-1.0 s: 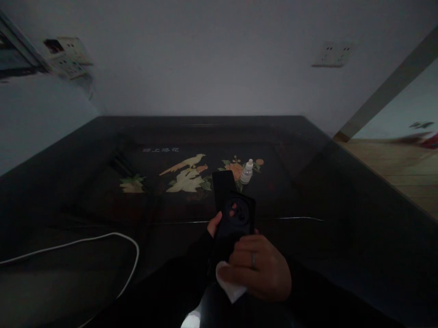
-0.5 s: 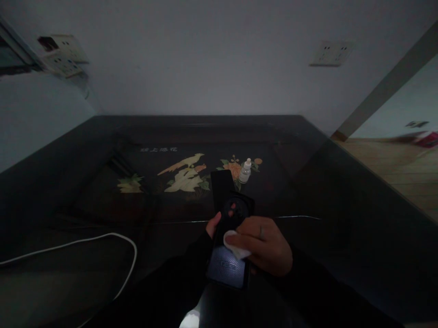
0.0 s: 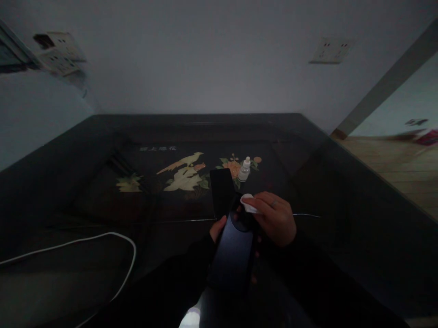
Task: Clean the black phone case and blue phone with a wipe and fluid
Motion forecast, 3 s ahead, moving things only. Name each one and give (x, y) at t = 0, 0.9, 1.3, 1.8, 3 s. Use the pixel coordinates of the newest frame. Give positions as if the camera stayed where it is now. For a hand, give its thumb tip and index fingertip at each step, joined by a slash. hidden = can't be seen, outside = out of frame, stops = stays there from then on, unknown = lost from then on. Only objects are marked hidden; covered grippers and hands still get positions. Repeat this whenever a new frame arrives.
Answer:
black phone case: (235, 244) (229, 229) (227, 223) (231, 231) (227, 225)
white wipe: (249, 203) (237, 234) (257, 232) (235, 194) (256, 224)
right hand: (251, 207)/(243, 202) (238, 237)/(227, 232) (254, 235)/(247, 231) (230, 196)/(230, 201) (250, 226)/(245, 226)

